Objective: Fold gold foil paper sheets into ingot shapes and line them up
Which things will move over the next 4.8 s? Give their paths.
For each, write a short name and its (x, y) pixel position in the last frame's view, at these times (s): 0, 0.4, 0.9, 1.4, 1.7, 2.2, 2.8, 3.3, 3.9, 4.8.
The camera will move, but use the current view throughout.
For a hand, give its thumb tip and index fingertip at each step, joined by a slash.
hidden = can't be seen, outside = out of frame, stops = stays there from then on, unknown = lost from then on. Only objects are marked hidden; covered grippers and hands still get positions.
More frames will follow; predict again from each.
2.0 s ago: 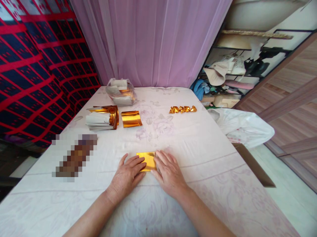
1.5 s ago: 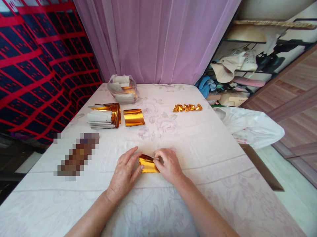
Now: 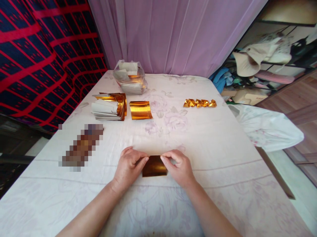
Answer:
gold foil paper sheet: (155, 166) (157, 157) (160, 156) (159, 155) (159, 154) stops
left hand: (148, 156)/(148, 159) (148, 154)/(151, 150) (157, 167)/(160, 165) (156, 165)/(159, 163) (155, 163)/(156, 162) (152, 160)/(152, 161) (151, 157)/(150, 160) stops
right hand: (163, 156)/(162, 159) (165, 149)/(164, 152) (170, 148)/(168, 146) (167, 164)/(164, 163) (167, 163)/(164, 162) (169, 159)/(168, 162) (169, 158)/(170, 162) (168, 157)/(170, 161) (167, 157)/(170, 160) (168, 156)/(170, 157)

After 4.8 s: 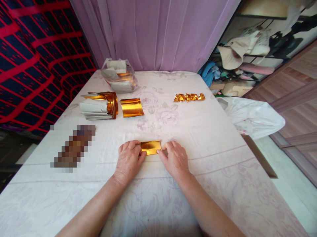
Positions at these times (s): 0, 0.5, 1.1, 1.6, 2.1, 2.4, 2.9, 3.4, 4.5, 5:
left hand: (143, 152)/(141, 155) (143, 151)/(144, 152) (144, 152)/(143, 152) (155, 165)/(155, 155) (140, 164)/(144, 157) (141, 163)/(144, 156) (146, 163)/(143, 162) (145, 163)/(146, 156) (147, 157)/(149, 155) (145, 153)/(147, 153)
right hand: (160, 150)/(163, 151) (157, 150)/(158, 150) (161, 150)/(160, 151) (161, 150)/(161, 151) (161, 150)/(162, 151) (161, 150)/(161, 151) (149, 163)/(147, 149) (160, 161)/(158, 147) (160, 149)/(159, 142) (162, 150)/(159, 148)

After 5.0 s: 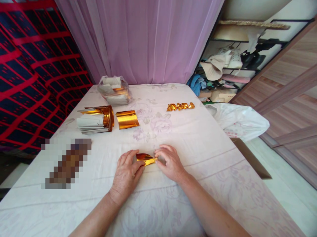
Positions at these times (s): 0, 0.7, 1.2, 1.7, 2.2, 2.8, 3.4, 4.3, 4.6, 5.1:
gold foil paper sheet: (147, 159) (147, 160) (151, 165) (151, 163) (151, 162) (149, 158) stops
left hand: (142, 164)/(144, 164) (140, 163)/(139, 157) (139, 167)/(134, 180) (150, 179)/(151, 166) (149, 176)/(151, 166) (147, 174)/(152, 164) (153, 184)/(155, 170) (155, 184)/(155, 166) stops
right hand: (158, 159)/(155, 158) (158, 158)/(155, 159) (160, 159)/(156, 150) (159, 156)/(154, 148) (157, 179)/(154, 164) (156, 161)/(156, 162) (155, 159)/(157, 161) (156, 157)/(157, 158) (162, 157)/(160, 157) (161, 156)/(160, 157)

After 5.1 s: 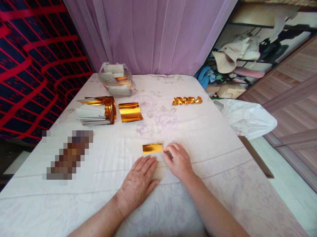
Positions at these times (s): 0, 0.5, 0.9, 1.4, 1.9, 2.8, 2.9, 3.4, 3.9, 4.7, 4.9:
left hand: (157, 179)/(158, 162) (157, 178)/(159, 162) (157, 177)/(159, 162) (157, 177)/(158, 162) (158, 177)/(159, 162) (152, 178)/(154, 164) (150, 178)/(152, 164) (145, 178)/(147, 165) (148, 177)/(148, 163) (144, 176)/(146, 166) (142, 175)/(146, 166)
right hand: (165, 152)/(164, 153) (164, 152)/(164, 153) (161, 158)/(163, 154) (165, 158)/(163, 154) (163, 156)/(164, 157) (162, 157)/(164, 156) (162, 157)/(164, 156) (164, 156)/(164, 156) (150, 181)/(146, 161) (163, 177)/(159, 159) (163, 177)/(158, 159)

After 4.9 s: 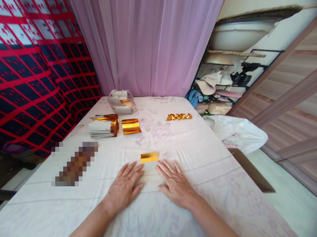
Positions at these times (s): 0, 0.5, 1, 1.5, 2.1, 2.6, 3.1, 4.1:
left hand: (140, 184)/(144, 175) (140, 183)/(143, 173) (144, 178)/(144, 175) (152, 177)/(154, 169) (144, 186)/(149, 172) (144, 186)/(149, 171) (146, 186)/(148, 172) (143, 187)/(149, 172)
right hand: (160, 187)/(155, 168) (158, 186)/(154, 168) (153, 183)/(155, 171) (155, 180)/(154, 171) (159, 173)/(156, 169) (152, 187)/(147, 168) (164, 187)/(155, 169) (163, 186)/(155, 170)

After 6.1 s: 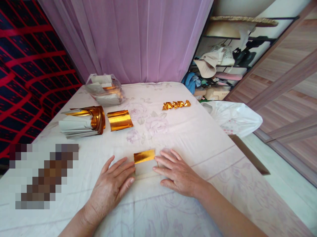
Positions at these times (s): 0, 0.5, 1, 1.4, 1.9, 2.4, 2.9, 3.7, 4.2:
gold foil paper sheet: (145, 162) (145, 162) (145, 162) (145, 163) (147, 165) (149, 160) (142, 167) (137, 166) (139, 174)
left hand: (132, 179)/(136, 170) (135, 180)/(141, 169) (135, 179)/(141, 169) (137, 179)/(142, 171) (136, 179)/(143, 173) (137, 186)/(148, 180) (139, 185)/(141, 164) (140, 183)/(140, 169) (130, 182)/(139, 173)
right hand: (159, 184)/(153, 170) (162, 168)/(157, 160) (163, 158)/(154, 155) (161, 157)/(154, 157) (159, 159)/(157, 161) (161, 154)/(158, 150) (155, 165)/(151, 163) (143, 182)/(137, 183) (148, 176)/(146, 170)

